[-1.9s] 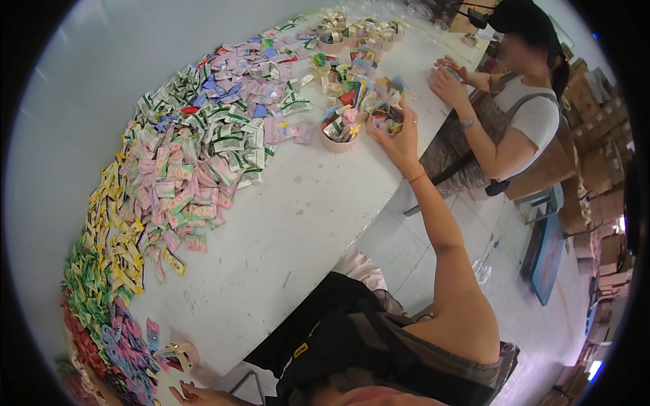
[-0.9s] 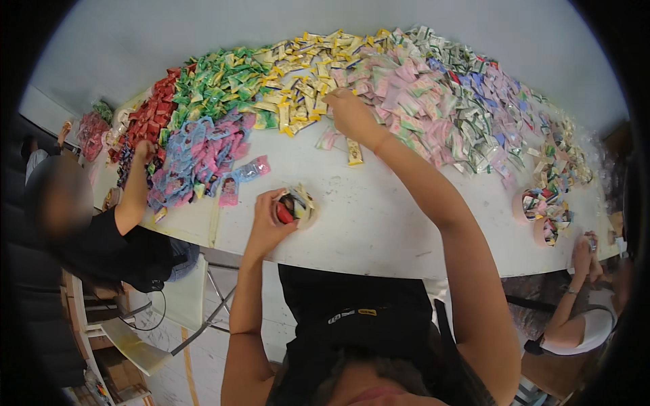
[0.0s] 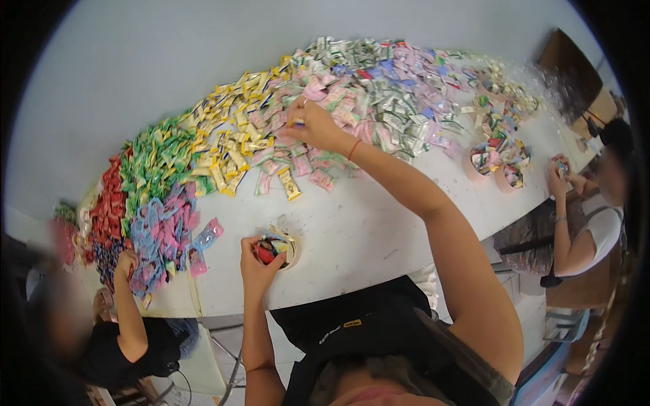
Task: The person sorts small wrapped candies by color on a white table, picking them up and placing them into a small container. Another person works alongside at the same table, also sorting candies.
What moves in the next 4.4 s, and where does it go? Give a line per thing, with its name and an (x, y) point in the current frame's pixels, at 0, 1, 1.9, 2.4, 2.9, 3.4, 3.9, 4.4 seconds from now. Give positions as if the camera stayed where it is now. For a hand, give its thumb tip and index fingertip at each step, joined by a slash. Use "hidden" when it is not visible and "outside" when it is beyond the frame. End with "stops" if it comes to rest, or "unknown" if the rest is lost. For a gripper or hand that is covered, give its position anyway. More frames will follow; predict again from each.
pink round candy box: (275, 250) (288, 245) (295, 247) (295, 250) (303, 246) (309, 243) (305, 245) (314, 241)
yellow wrapped candy: (298, 123) (454, 87) (328, 274) (322, 252) (326, 239) (332, 199) (317, 202) (354, 219)
pink wrapped candy: hidden hidden (314, 270) (321, 259) (329, 246) (338, 234) (322, 241) (333, 267)
left hand: (285, 257)/(262, 240) (288, 251)/(271, 231) (305, 249)/(291, 227) (311, 261)/(296, 235) (316, 250)/(298, 231) (326, 247)/(303, 227) (324, 255)/(306, 227) (320, 247)/(305, 228)
right hand: (285, 129)/(287, 122) (439, 86)/(441, 94) (330, 266)/(318, 267) (330, 249)/(310, 247) (302, 251)/(315, 235) (327, 203)/(330, 219) (305, 221)/(312, 217) (325, 227)/(335, 212)

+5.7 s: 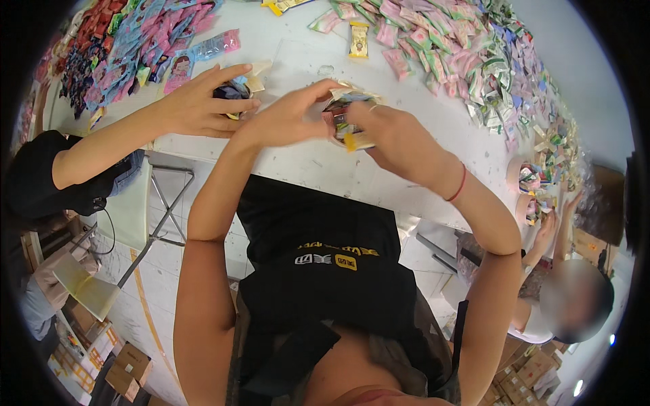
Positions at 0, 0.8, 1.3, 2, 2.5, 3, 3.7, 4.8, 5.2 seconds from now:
pink round candy box: (351, 115) (348, 117) (351, 124) (412, 155) (506, 177) stops
pink round candy box: (236, 96) (236, 96) (236, 96) (236, 96) (274, 107) (298, 111) (319, 117) (339, 119) (341, 117)
yellow wrapped candy: (356, 141) (389, 141) (362, 148) hidden hidden hidden hidden hidden hidden
yellow wrapped candy: (359, 40) (359, 40) (359, 40) (359, 40) (359, 40) (343, 50) (491, 108) (357, 145) (393, 129)
left hand: (342, 136)/(351, 93) (345, 128)/(349, 98) (352, 134)/(348, 108) (198, 138)/(158, 105) (282, 126)/(257, 83) (311, 122)/(297, 72) (329, 129)/(311, 87) (336, 133)/(345, 98) (342, 122)/(343, 90)
right hand: (364, 143)/(358, 134) (363, 153)/(361, 131) (373, 152)/(372, 138) (410, 176)/(430, 164) (401, 87)/(415, 69) (350, 54)/(344, 36) (473, 111)/(488, 104) (344, 136)/(357, 127) (349, 115)/(369, 112)

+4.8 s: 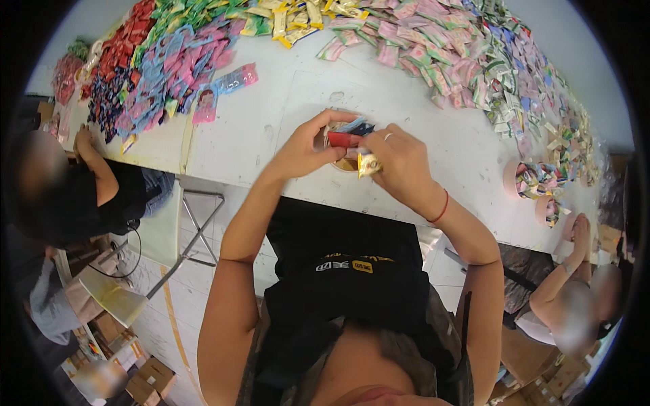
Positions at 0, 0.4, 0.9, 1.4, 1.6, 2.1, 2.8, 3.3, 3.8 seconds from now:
pink round candy box: (349, 141) (355, 138) (358, 139) (371, 128) (371, 131) (368, 129) (394, 113) stops
yellow wrapped candy: (368, 163) (395, 146) (382, 162) (415, 137) (405, 147) (387, 153) (404, 128) (398, 130) (395, 128)
pink wrapped candy: (353, 154) (362, 161) (374, 171) (385, 180) (385, 180) (385, 180) (414, 164) (402, 118) hidden
left hand: (349, 155)/(355, 121) (355, 143)/(354, 114) (355, 151)/(354, 116) (381, 137)/(375, 104) (381, 122)/(382, 106) (363, 153)/(360, 147) (375, 121)/(378, 111) (380, 108)/(388, 107) (374, 124)/(364, 87)
right hand: (358, 156)/(368, 147) (358, 137)/(377, 133) (364, 148)/(365, 145) (411, 118)/(404, 129) (382, 140)/(390, 139) (390, 158)/(386, 145) (419, 168)/(424, 159) (407, 142)/(401, 132) (371, 148)/(412, 94)

